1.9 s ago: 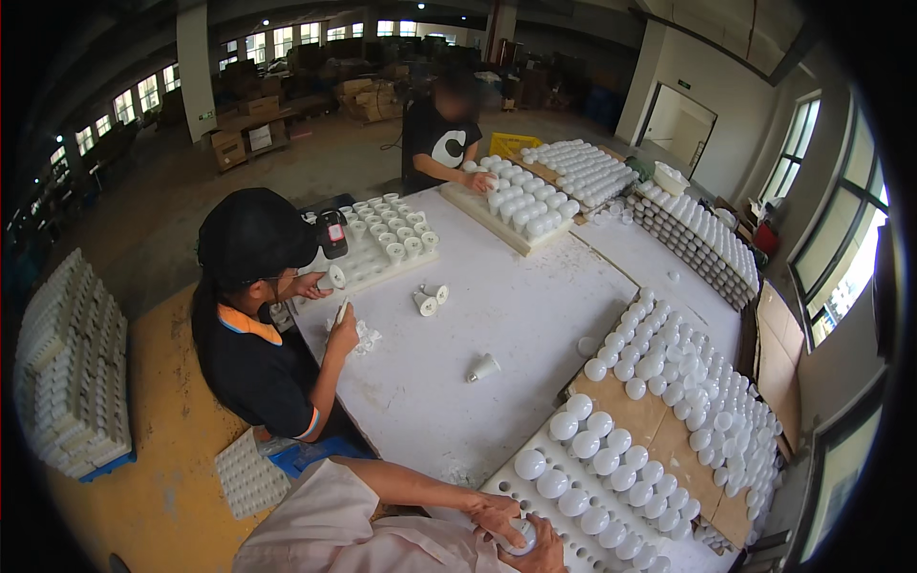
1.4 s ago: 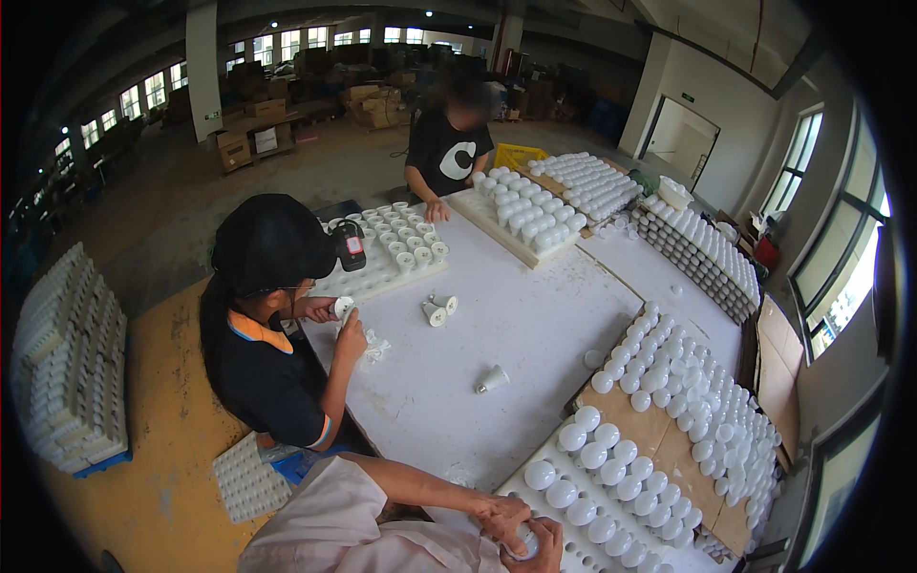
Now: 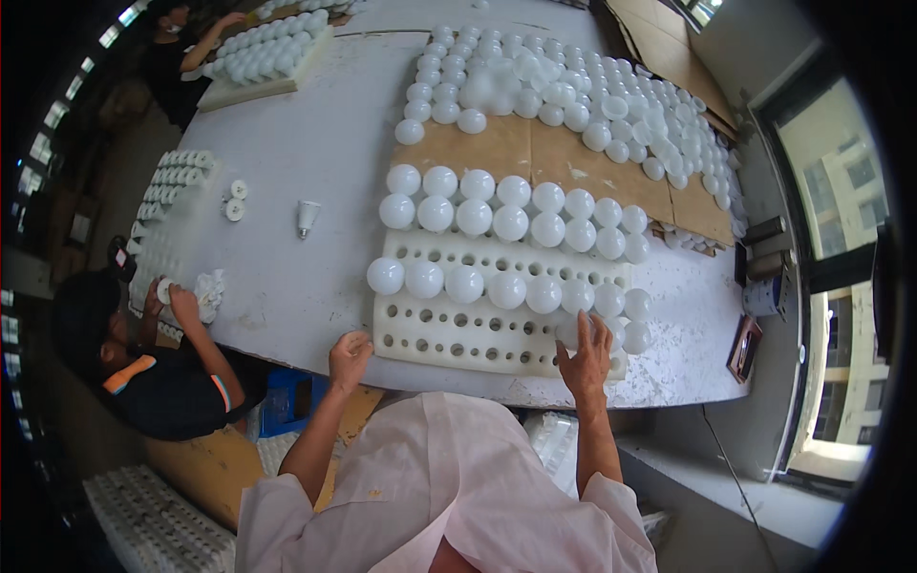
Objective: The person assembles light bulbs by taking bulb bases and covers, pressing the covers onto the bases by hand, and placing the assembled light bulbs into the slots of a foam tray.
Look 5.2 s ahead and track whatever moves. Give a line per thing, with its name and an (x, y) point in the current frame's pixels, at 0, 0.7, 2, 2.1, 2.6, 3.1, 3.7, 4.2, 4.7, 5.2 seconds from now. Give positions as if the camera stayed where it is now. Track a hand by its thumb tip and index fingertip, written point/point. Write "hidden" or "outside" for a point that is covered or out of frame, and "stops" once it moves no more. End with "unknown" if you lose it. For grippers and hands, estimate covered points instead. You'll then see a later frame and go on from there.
white bulb base: (307, 216) (307, 216) (319, 223) (320, 218) (313, 262) (309, 289) (356, 353) (385, 367) (395, 372) (402, 374)
white dome bulb cover: (410, 132) (410, 132) (420, 139) (393, 143) (304, 158) (397, 232) (403, 331) (414, 353) (425, 364) (429, 368)
left hand: (369, 346)/(362, 335) (328, 250)/(316, 240) (338, 232)/(319, 224) (340, 225)/(323, 219) (336, 263)/(328, 260) (339, 299)/(339, 283) (382, 380)/(378, 346) (408, 394)/(398, 367) (428, 384)/(408, 369) (430, 383)/(415, 374)
right hand: (562, 346)/(581, 313) (489, 202)/(501, 185) (417, 154)/(417, 127) (394, 157)/(383, 131) (300, 145)/(300, 142) (385, 257)/(397, 208) (405, 369)/(379, 307) (418, 386)/(393, 329) (427, 387)/(401, 334) (425, 390)/(408, 342)

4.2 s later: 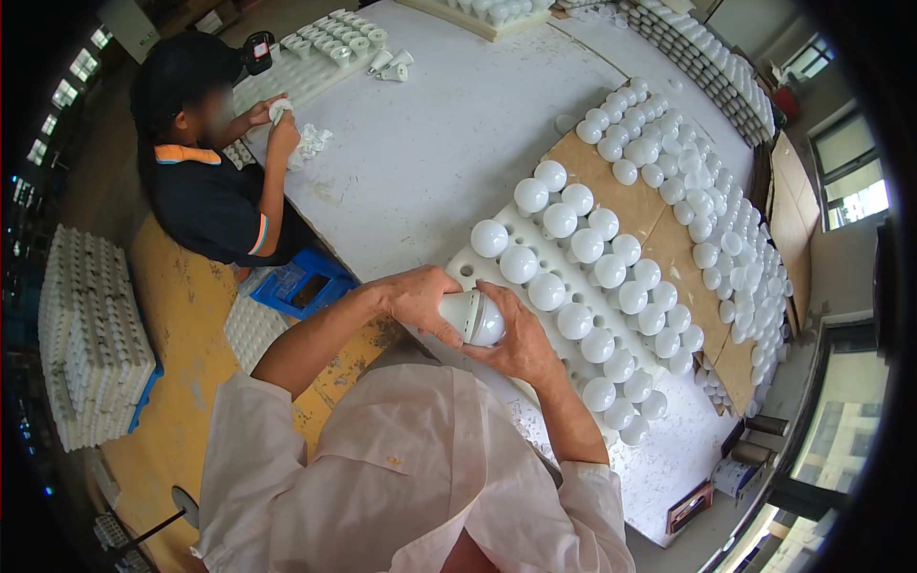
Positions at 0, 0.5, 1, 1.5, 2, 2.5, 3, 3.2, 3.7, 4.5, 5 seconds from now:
white bulb base: (457, 312) (462, 323) (463, 329) (459, 351) (484, 381) hidden hidden hidden hidden hidden hidden
white dome bulb cover: (484, 319) (483, 335) (482, 340) (485, 359) (501, 390) (578, 379) stops
white bulb base: hidden (435, 150) (435, 150) (435, 150) (435, 150) (435, 150) (435, 150) (435, 150) (405, 94) (415, 96) (509, 118)
white dome bulb cover: (625, 172) (625, 172) (625, 172) (625, 172) (625, 172) (625, 172) (625, 172) (625, 172) (625, 172) (640, 189) (551, 265)
left hand: (453, 350)/(453, 322) (477, 353)/(460, 330) (475, 353)/(459, 338) (486, 354)/(469, 360) (504, 383)/(481, 386) (471, 399)/(472, 392) (440, 369)/(438, 365) (418, 267)/(420, 261) (414, 140)/(389, 131) (439, 202)/(434, 197) (475, 273)/(482, 249)
right hand: (464, 349)/(482, 287) (467, 355)/(482, 296) (460, 357)/(481, 307) (469, 365)/(478, 325) (474, 387)/(494, 359) (561, 393)/(580, 361) (562, 382)/(584, 355) (555, 369)/(574, 345) (558, 290)/(568, 260) (629, 193)/(648, 187) (526, 291)/(553, 245)

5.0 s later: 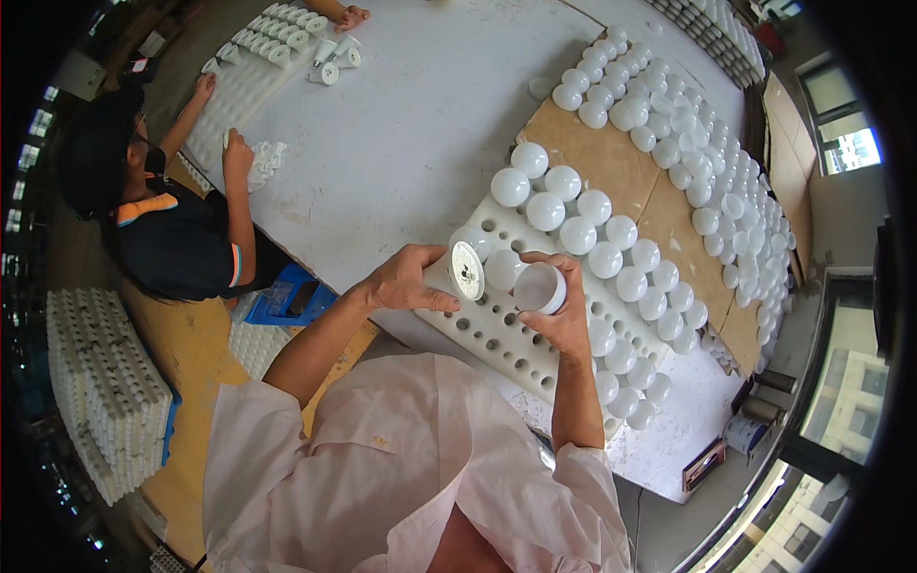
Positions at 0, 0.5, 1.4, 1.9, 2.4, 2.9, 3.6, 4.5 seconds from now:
white bulb base: (456, 271) (497, 542) (467, 564) (495, 526) hidden hidden hidden hidden
white dome bulb cover: (540, 288) (519, 381) (490, 402) (502, 392) (554, 358) stops
white foam tray with slots: (513, 322) (513, 322) (513, 322) (513, 322) (513, 322) (533, 341) stops
left hand: (459, 309)/(464, 274) (472, 401)/(473, 363) (467, 418)/(463, 385) (483, 396)/(470, 378) (427, 302)/(424, 297) (436, 306)/(427, 297) (426, 296)/(421, 296) (425, 301)/(410, 301)
right hand: (517, 318)/(542, 259) (493, 402)/(516, 349) (463, 405)/(478, 361) (469, 392)/(492, 368) (533, 366)/(548, 341) (622, 446)/(632, 444) (603, 423)/(598, 422) (604, 427)/(607, 423)

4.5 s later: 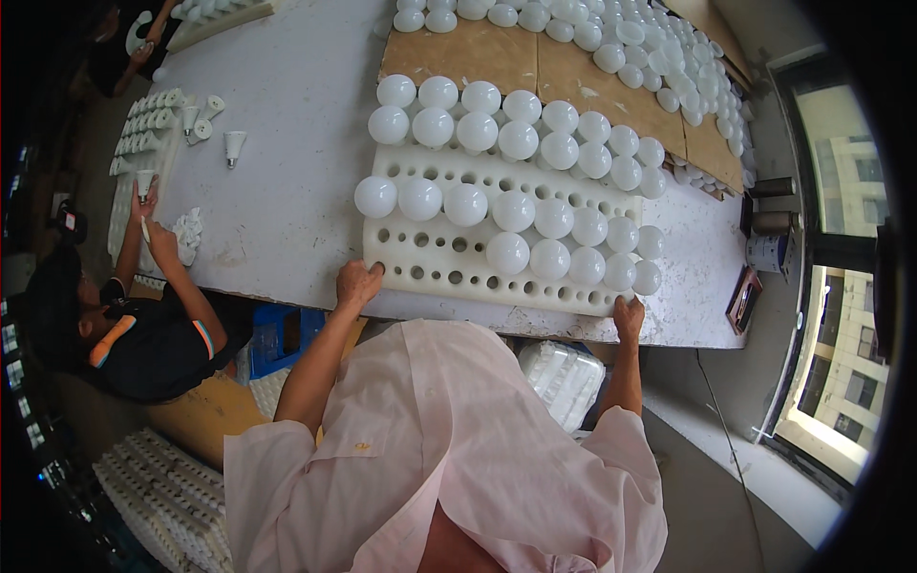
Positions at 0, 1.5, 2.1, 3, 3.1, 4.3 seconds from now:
white bulb base: (234, 146) (234, 146) (234, 146) (234, 146) (234, 146) (307, 185)
white dome bulb cover: (609, 57) (609, 57) (609, 57) (646, 76) (640, 72) (644, 194)
left hand: (377, 266)/(366, 273) (386, 270)/(378, 269) (368, 271)/(358, 273) (315, 242)/(308, 236) (307, 232)/(298, 224) (318, 201)/(300, 191)
right hand: (620, 298)/(622, 294) (618, 305)/(616, 296) (616, 313)/(612, 307) (634, 84)/(653, 68) (630, 82)/(647, 65) (620, 207)/(634, 173)

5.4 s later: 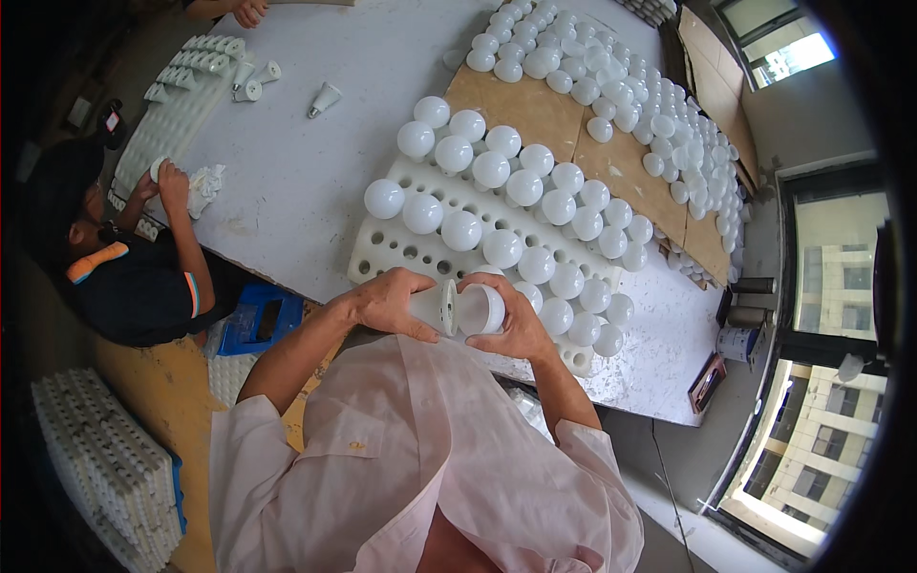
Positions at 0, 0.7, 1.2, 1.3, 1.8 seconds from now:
white bulb base: (436, 307) (438, 310) (437, 316) (440, 326) (423, 299)
white dome bulb cover: (480, 309) (460, 317) (461, 329) (465, 338) (456, 294)
left hand: (431, 343)/(431, 309) (452, 342)/(434, 309) (457, 339)/(433, 315) (459, 343)/(432, 321) (437, 270)/(440, 300)
right hand: (467, 347)/(467, 282) (442, 343)/(448, 283) (441, 331)/(444, 298) (445, 335)/(445, 308) (436, 312)/(469, 262)

